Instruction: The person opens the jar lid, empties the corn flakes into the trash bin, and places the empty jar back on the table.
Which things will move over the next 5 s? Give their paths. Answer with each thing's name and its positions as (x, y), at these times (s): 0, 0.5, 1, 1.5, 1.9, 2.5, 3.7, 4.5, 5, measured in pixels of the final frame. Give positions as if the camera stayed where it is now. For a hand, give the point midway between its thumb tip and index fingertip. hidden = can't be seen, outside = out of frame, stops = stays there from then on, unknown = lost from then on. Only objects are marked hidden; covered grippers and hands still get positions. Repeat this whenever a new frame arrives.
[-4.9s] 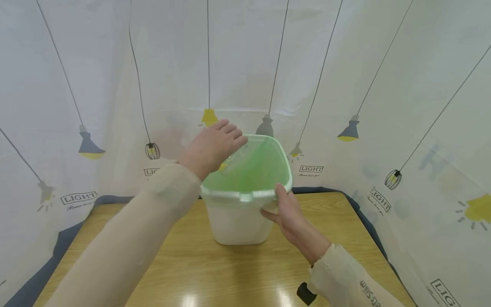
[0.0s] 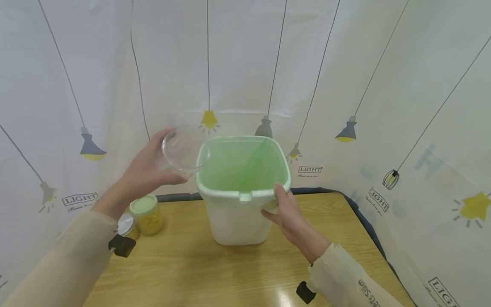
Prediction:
clear plastic tub: (184, 149) (163, 186) (168, 220) (189, 244) (212, 254) (239, 263) (281, 258) (302, 250) (307, 248)
left hand: (187, 154) (169, 184) (172, 216) (191, 239) (210, 249) (236, 257) (278, 253) (298, 246) (303, 245)
right hand: (272, 179) (274, 180) (275, 180) (276, 182) (277, 182) (293, 189) (335, 234) (344, 239) (343, 234)

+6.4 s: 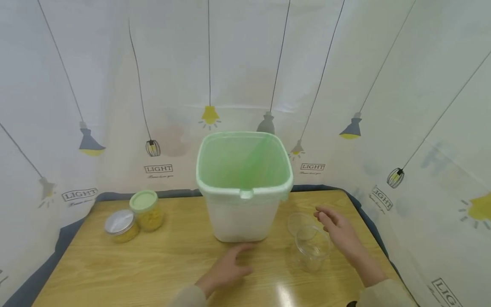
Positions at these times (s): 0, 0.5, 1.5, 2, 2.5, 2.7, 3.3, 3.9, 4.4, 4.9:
glass jar of corn flakes: (148, 216) (148, 216) (148, 216) (148, 215) (147, 213) (146, 213) (150, 216) (165, 227) (188, 246) (213, 264)
light green jar lid: (143, 200) (143, 200) (143, 200) (143, 200) (143, 200) (143, 200) (147, 203) (161, 214) (186, 233) (212, 250)
left hand: (254, 250) (218, 248) (156, 228) (155, 217) (154, 211) (152, 209) (156, 209) (170, 218) (192, 236) (217, 252)
right hand: (315, 206) (276, 230) (231, 252) (226, 255) (226, 255) (226, 256) (227, 257) (223, 258) (228, 257) (224, 246)

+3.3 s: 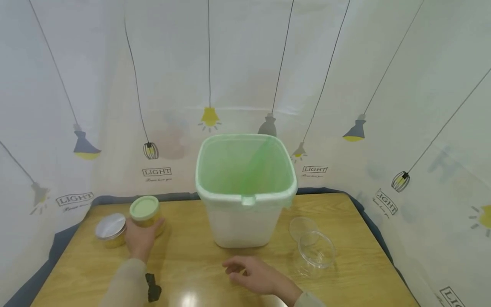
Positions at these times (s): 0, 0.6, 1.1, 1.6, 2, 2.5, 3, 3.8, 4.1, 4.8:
glass jar of corn flakes: (147, 221) (163, 233) (187, 254) (213, 273) (221, 279) hidden hidden (220, 285) stops
light green jar lid: (144, 208) (159, 219) (185, 241) (212, 259) (221, 264) (226, 263) (225, 265) (222, 273) (221, 266) (222, 271)
left hand: (154, 213) (168, 223) (191, 242) (218, 260) (226, 260) (231, 258) (232, 258) (231, 267) (229, 259) (231, 263)
right hand: (228, 265) (224, 266) (229, 264) (224, 253) (216, 255) (217, 253) (215, 254) (212, 271) (215, 259) (216, 269)

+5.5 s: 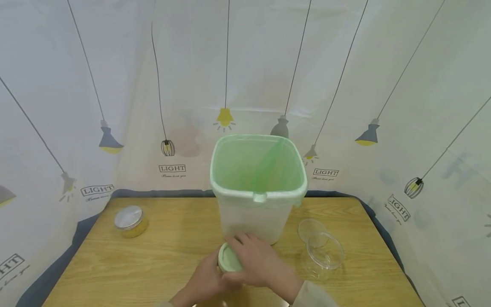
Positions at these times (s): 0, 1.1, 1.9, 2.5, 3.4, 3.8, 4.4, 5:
glass jar of corn flakes: hidden hidden hidden (228, 274) (229, 267) (228, 264) stops
light green jar lid: (232, 258) (230, 258) (230, 257) (230, 260) (233, 251) (251, 246) (264, 253) (270, 258)
right hand: (226, 252) (222, 250) (223, 248) (224, 257) (229, 246) (247, 243) (258, 248) (264, 251)

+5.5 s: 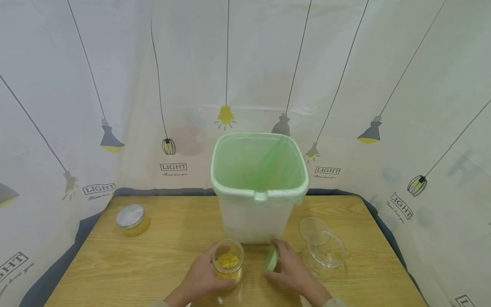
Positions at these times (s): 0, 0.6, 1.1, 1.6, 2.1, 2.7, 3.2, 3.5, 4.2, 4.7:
glass jar of corn flakes: (228, 261) (228, 261) (228, 261) (227, 260) (218, 257) (203, 245) (191, 231) (186, 221) (177, 199) (177, 174)
left hand: (235, 255) (236, 255) (236, 255) (234, 255) (226, 252) (212, 241) (201, 229) (196, 219) (186, 196) (184, 174)
right hand: (268, 250) (274, 256) (275, 258) (276, 256) (273, 237) (302, 212) (309, 173) (296, 179) (287, 181) (287, 182)

